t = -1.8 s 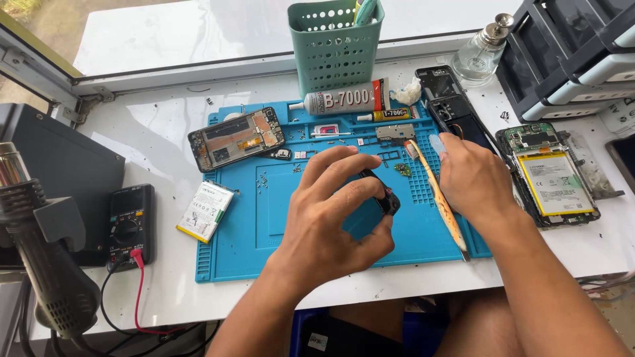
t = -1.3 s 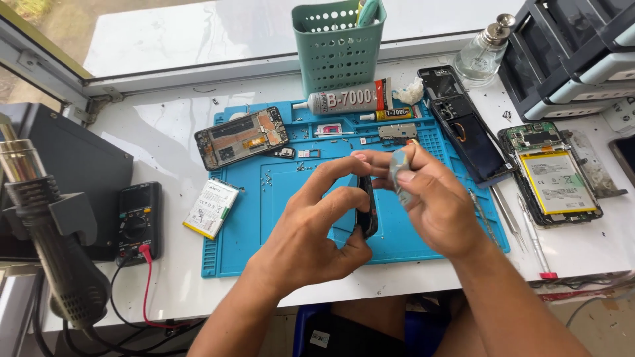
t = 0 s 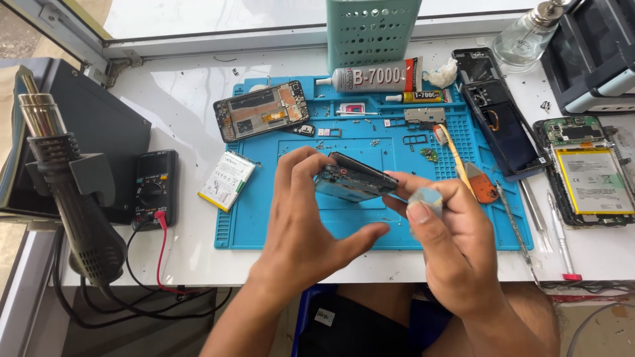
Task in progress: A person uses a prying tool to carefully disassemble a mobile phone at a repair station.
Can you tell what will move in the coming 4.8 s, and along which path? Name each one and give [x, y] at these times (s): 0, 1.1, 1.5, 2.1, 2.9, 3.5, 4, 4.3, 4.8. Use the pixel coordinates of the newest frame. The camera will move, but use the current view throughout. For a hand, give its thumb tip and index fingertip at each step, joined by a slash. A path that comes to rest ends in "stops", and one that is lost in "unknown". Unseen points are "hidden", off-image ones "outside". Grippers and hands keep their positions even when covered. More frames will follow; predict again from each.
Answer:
black smartphone with loose screen: [355, 180] [393, 216] [399, 212] [377, 201] [365, 182] [351, 167] [350, 164] [348, 157] [345, 162]
prying tool with pale blue tip: [427, 201] [417, 238] [421, 234] [413, 228] [405, 224] hidden hidden hidden hidden
left hand: [383, 224]/[330, 162] [408, 231]/[378, 194] [410, 218]/[384, 189] [402, 229]/[361, 174] [386, 231]/[347, 159] [381, 200]/[341, 147] [379, 194]/[341, 145] [374, 186]/[339, 143] [380, 188]/[336, 143]
right hand: [419, 208]/[414, 204] [429, 245]/[430, 245] [441, 238]/[443, 259] [428, 239]/[432, 231] [401, 222]/[407, 214] [386, 206]/[385, 199] [378, 204]/[381, 211] [374, 200]/[380, 214] [369, 201]/[379, 216]

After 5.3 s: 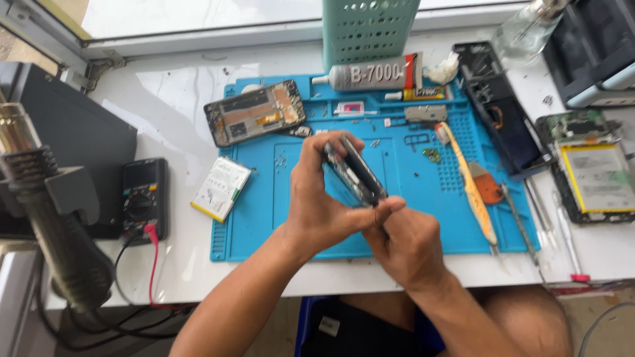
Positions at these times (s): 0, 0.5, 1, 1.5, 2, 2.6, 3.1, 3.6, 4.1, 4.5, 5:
black smartphone with loose screen: [354, 173] [350, 172] [351, 174] [364, 193] [385, 212] [377, 206] [365, 205] [341, 199] [328, 197] [325, 191] [338, 180]
prying tool with pale blue tip: hidden hidden [405, 231] [453, 150] [470, 160] stops
left hand: [395, 206]/[342, 159] [390, 201]/[340, 155] [391, 205]/[342, 154] [395, 232]/[361, 171] [406, 257]/[398, 178] [387, 247]/[389, 160] [355, 245]/[362, 156] [317, 234]/[336, 147] [331, 236]/[327, 146] [339, 222]/[323, 142] [347, 211]/[348, 134]
right hand: [365, 220]/[370, 215] [363, 217]/[365, 210] [396, 219]/[394, 217] [462, 152]/[482, 116] [367, 241]/[374, 170] [371, 243]/[394, 175] [374, 244]/[397, 179] [389, 246]/[416, 184] [370, 259]/[411, 198] [357, 261]/[402, 209] [366, 254]/[405, 190]

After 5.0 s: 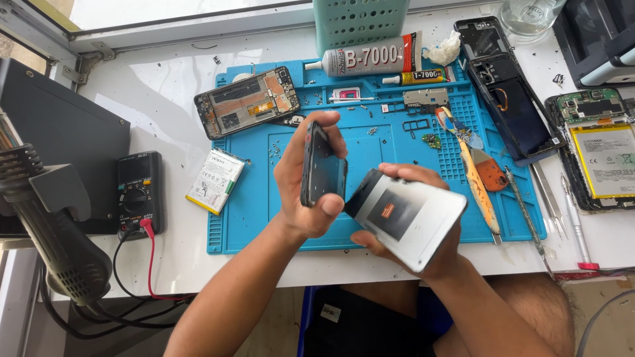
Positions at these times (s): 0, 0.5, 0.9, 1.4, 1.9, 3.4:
black smartphone with loose screen: [326, 169] [341, 171] [341, 172] [358, 190] [361, 196] [376, 167]
left hand: [332, 203]/[336, 119] [343, 191]/[365, 121] [339, 193]/[369, 120] [368, 243]/[392, 151] [366, 233]/[398, 164] [367, 182]/[379, 133]
right hand: [360, 244]/[400, 177] [368, 225]/[382, 198] [370, 238]/[361, 219] [355, 243]/[354, 241] [361, 240]/[356, 241] [424, 229]/[417, 223]

